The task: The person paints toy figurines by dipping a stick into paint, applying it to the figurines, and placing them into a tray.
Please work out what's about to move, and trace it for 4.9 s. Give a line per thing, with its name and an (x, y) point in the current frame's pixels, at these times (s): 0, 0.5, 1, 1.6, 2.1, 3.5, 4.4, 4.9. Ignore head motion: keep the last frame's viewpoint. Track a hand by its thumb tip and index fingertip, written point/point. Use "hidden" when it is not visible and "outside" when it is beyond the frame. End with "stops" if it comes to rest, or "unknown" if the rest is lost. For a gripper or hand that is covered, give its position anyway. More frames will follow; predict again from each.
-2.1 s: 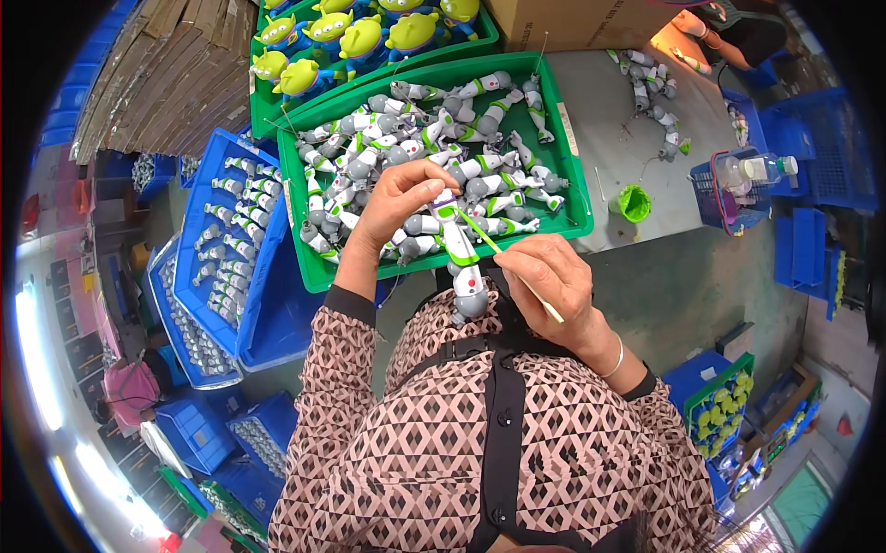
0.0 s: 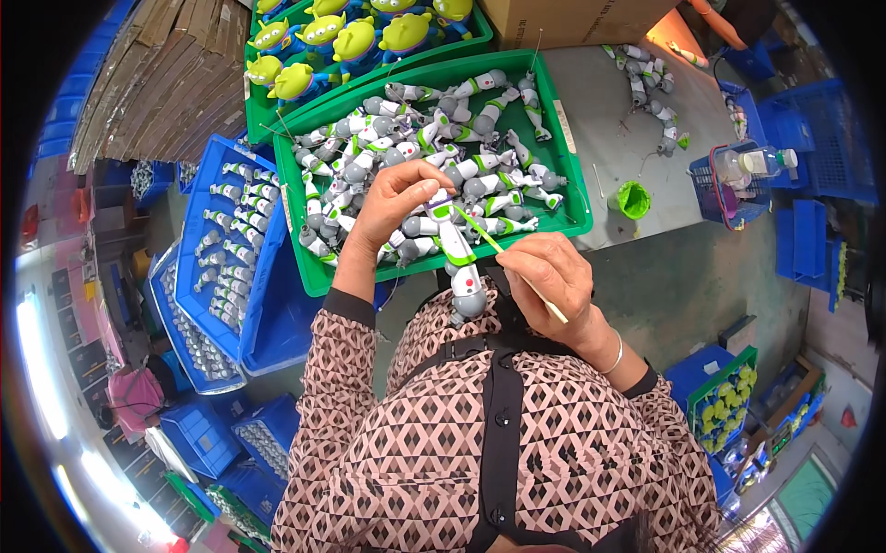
thin paint stick with green tip: (511, 264) (527, 246) (482, 228) (359, 237) hidden hidden hidden (501, 72)
white, grey and green toy figurine: (457, 250) (456, 253) (442, 256) (347, 277) (238, 266) hidden hidden hidden
white, grey and green toy figurine: hidden hidden hidden hidden hidden hidden (377, 128) (452, 102)
left hand: (444, 187)/(453, 190) (440, 188)/(449, 192) (412, 196)/(424, 198) (302, 278)/(307, 263) (293, 376)/(294, 367) (301, 261)/(306, 251) (349, 244)/(351, 235) (387, 162)/(387, 142)
right hand: (517, 268)/(515, 255) (525, 266)/(521, 252) (475, 298)/(476, 231) (396, 291)/(351, 243) (255, 251)/(228, 250) (456, 211)/(446, 198) (399, 153)/(384, 141) (445, 127)/(473, 75)

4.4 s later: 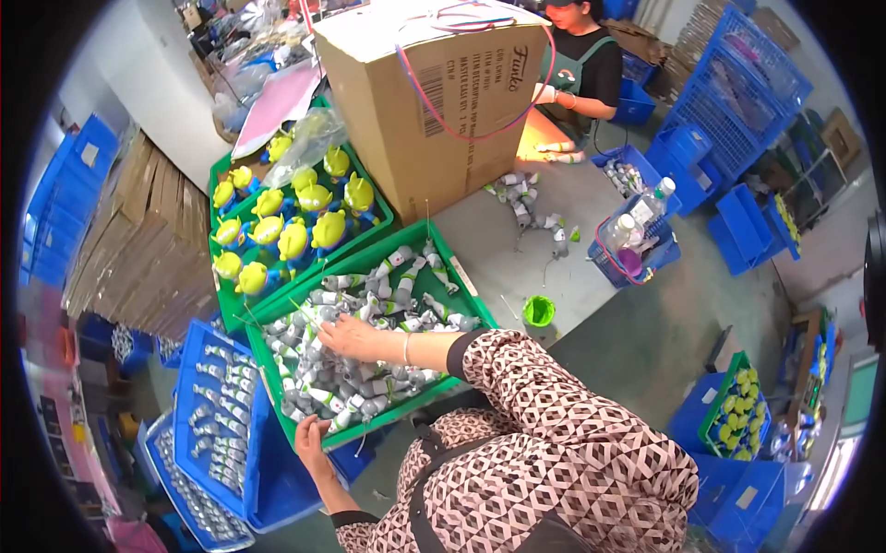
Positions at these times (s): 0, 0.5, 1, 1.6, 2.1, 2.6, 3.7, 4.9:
thin paint stick with green tip: hidden (399, 270) (456, 322) (454, 292) (406, 333) hidden (585, 336) (563, 325)
white, grey and green toy figurine: (324, 324) (367, 305) (400, 343) (396, 351) (398, 380) (413, 370) (412, 388) hidden
left hand: (320, 425)/(320, 417) (335, 355)/(333, 336) (383, 353)/(391, 341) (399, 373)/(401, 357) (397, 390)/(399, 374) (374, 343)/(390, 336) (387, 351)/(400, 349) unknown
right hand: (347, 343)/(332, 334) (368, 326)/(378, 279) (420, 347)/(441, 314) (409, 359)/(429, 308) (419, 388)/(413, 367) (438, 390)/(442, 372) (589, 335)/(588, 325) (569, 329)/(571, 327)

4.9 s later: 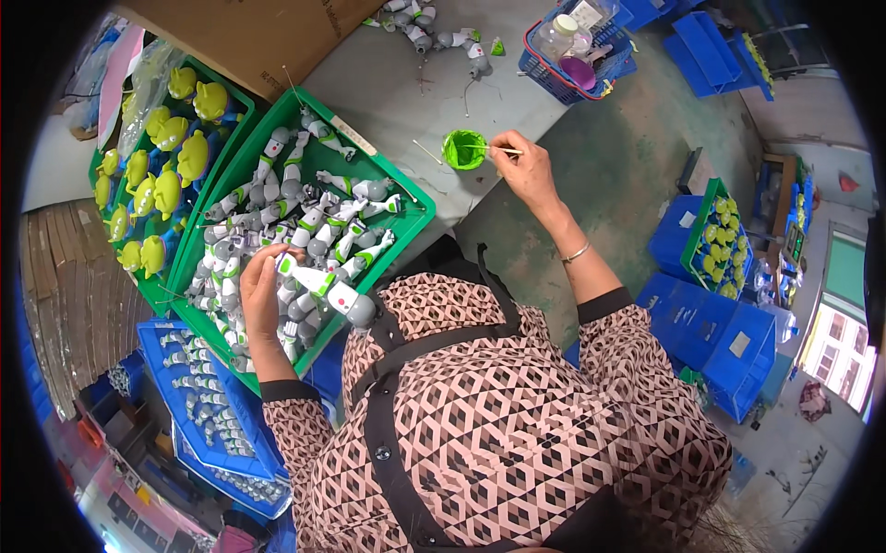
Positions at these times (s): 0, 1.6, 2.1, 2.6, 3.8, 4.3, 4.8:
thin paint stick with green tip: (493, 148) (342, 266) (340, 265) (341, 264) (335, 280) stops
right hand: (501, 151)/(503, 148) (359, 261)/(349, 256) (353, 262)/(347, 258) (354, 262)/(344, 257) (345, 275)/(338, 275) (345, 276)/(336, 276) unknown

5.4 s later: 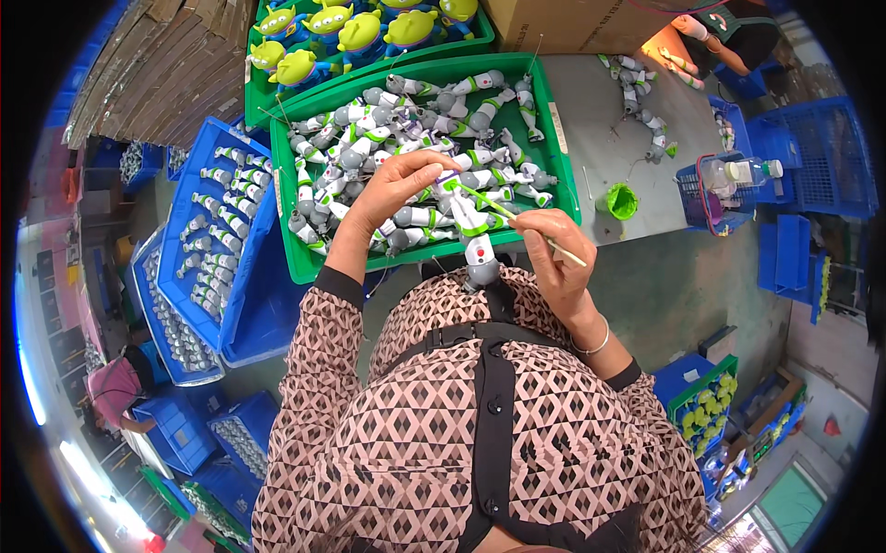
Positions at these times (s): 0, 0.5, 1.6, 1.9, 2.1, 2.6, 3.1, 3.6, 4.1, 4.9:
thin paint stick with green tip: (521, 224) (553, 192) (311, 132) (256, 136) (242, 132) (236, 127) (233, 128) (284, 101) (537, 111) (541, 110)
white, grey and green toy figurine: (471, 225) (469, 222) (289, 172) (241, 160) (232, 153) (231, 146) stops
left hand: (448, 170)/(463, 174) (445, 168)/(458, 171) (289, 293)/(294, 282) (289, 327)/(292, 318) (296, 352)/(299, 344) (308, 369)/(311, 362) (302, 355)/(306, 348) (276, 311)/(281, 305) (296, 221)/(304, 216) (390, 178)/(395, 174)
right hand: (537, 229)/(532, 223) (529, 229)/(537, 210) (323, 188)/(312, 158) (264, 171)/(258, 153) (251, 163)/(245, 147) (243, 153)/(240, 142) (246, 146)/(242, 141) (290, 136)/(284, 122) (514, 135)/(518, 124) (503, 138)/(518, 121)

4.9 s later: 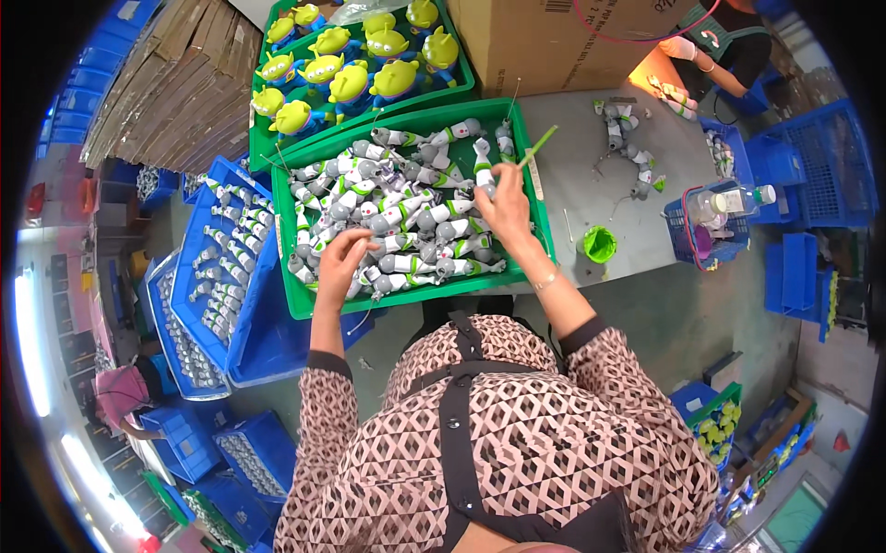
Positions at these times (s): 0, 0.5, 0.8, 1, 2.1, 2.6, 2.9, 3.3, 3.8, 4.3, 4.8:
thin paint stick with green tip: (527, 156) (504, 245) (505, 265) (540, 270) (602, 251) (618, 261) (524, 278) (504, 283) stops
white, grey and green toy figurine: (485, 169) (448, 247) (448, 266) (453, 268) (458, 265) (464, 268) (464, 270) (463, 272) stops
left hand: (369, 242)/(375, 235) (437, 189)/(454, 195) (453, 210)/(467, 216) (453, 209)/(466, 221) (441, 212)/(452, 221) (456, 214)/(463, 222) (463, 212)/(467, 223) (461, 215)/(462, 226) (461, 216)/(455, 229) (461, 217)/(462, 228) (461, 216)/(455, 229)
right hand: (487, 190)/(503, 171) (492, 271)/(490, 249) (485, 299)/(492, 272) (506, 310)/(518, 279) (608, 259)/(608, 255) (629, 274)/(629, 267) (535, 294)/(537, 286) (517, 297)/(517, 289) (515, 293)/(511, 287) stops

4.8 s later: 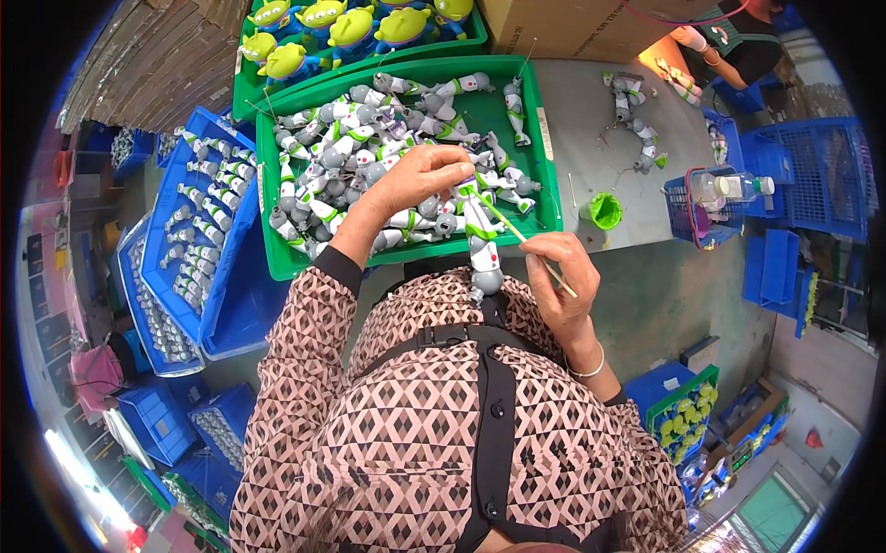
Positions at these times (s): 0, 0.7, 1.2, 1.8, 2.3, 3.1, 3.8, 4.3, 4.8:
thin paint stick with green tip: (525, 242) (541, 240) (540, 216) (526, 245) (523, 244) (524, 240) (524, 236) (494, 211) (313, 143)
white, grey and green toy figurine: (479, 235) (480, 234) (474, 228) (479, 231) (480, 232) (479, 232) (478, 232) (455, 235) (284, 177)
right hand: (541, 255)/(540, 249) (547, 257)/(549, 247) (539, 250)/(538, 229) (540, 258)/(535, 248) (534, 258)/(531, 249) unknown

